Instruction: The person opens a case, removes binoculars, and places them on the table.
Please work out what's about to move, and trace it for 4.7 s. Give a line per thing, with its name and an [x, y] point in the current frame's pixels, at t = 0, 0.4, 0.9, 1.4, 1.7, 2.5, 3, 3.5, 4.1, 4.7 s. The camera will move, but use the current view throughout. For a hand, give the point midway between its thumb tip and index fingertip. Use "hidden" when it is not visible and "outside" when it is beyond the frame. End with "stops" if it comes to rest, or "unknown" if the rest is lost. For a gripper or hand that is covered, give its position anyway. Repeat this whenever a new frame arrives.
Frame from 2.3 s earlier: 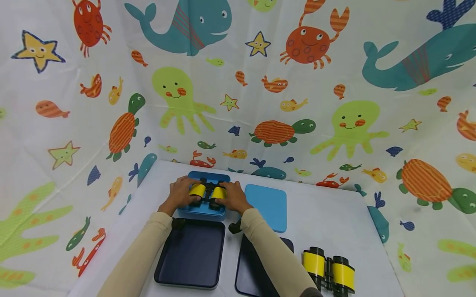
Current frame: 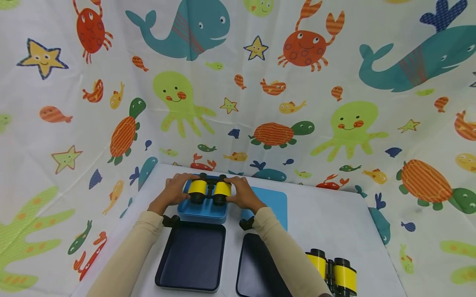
yellow and black binoculars: [210, 190] [218, 190] [231, 192] [248, 195] [257, 197] [278, 205] [293, 208] [305, 212] [312, 216] [315, 219]
left hand: [190, 188] [198, 188] [211, 190] [229, 191] [238, 194] [260, 201] [275, 203] [287, 206] [295, 210] [299, 213]
right hand: [220, 189] [229, 189] [243, 192] [260, 194] [270, 198] [292, 208] [307, 211] [318, 216] [325, 220] [328, 224]

